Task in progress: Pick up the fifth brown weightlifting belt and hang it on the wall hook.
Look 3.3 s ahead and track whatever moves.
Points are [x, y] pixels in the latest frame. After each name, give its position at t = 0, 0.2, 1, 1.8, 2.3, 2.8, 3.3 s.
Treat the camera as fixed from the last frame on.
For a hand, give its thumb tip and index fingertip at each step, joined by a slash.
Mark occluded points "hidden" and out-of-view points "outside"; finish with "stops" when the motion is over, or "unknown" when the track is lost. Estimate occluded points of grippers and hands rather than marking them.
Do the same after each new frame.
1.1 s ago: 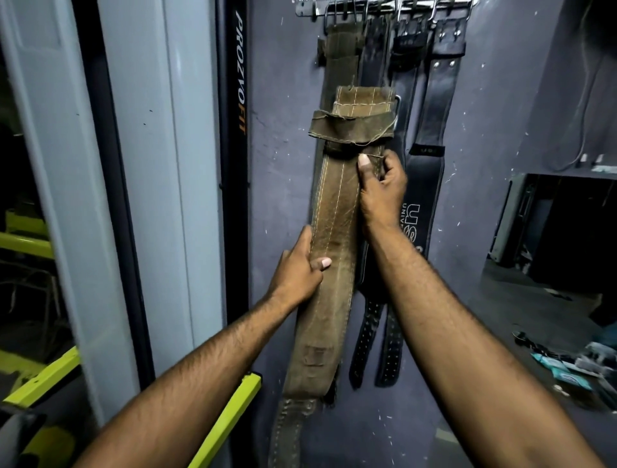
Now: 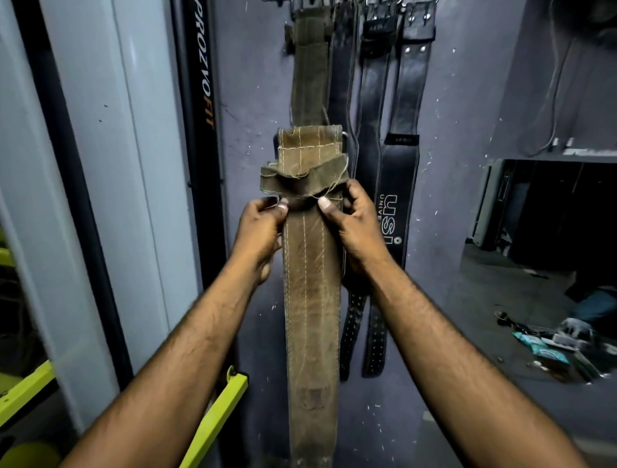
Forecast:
brown leather weightlifting belt: [312, 304] [319, 317] [305, 318] [272, 207] [278, 150] [271, 145] [271, 155]
left hand: [287, 208]/[287, 199] [298, 209]/[305, 199] [288, 209]/[269, 187] [260, 107]/[253, 86] [267, 30]/[260, 8] [270, 25]/[268, 5] [279, 100]/[257, 63]
right hand: [319, 204]/[323, 188] [325, 227]/[326, 203] [308, 230]/[323, 175] [278, 126]/[298, 81] [288, 48]/outside [286, 33]/outside [287, 96]/[292, 82]

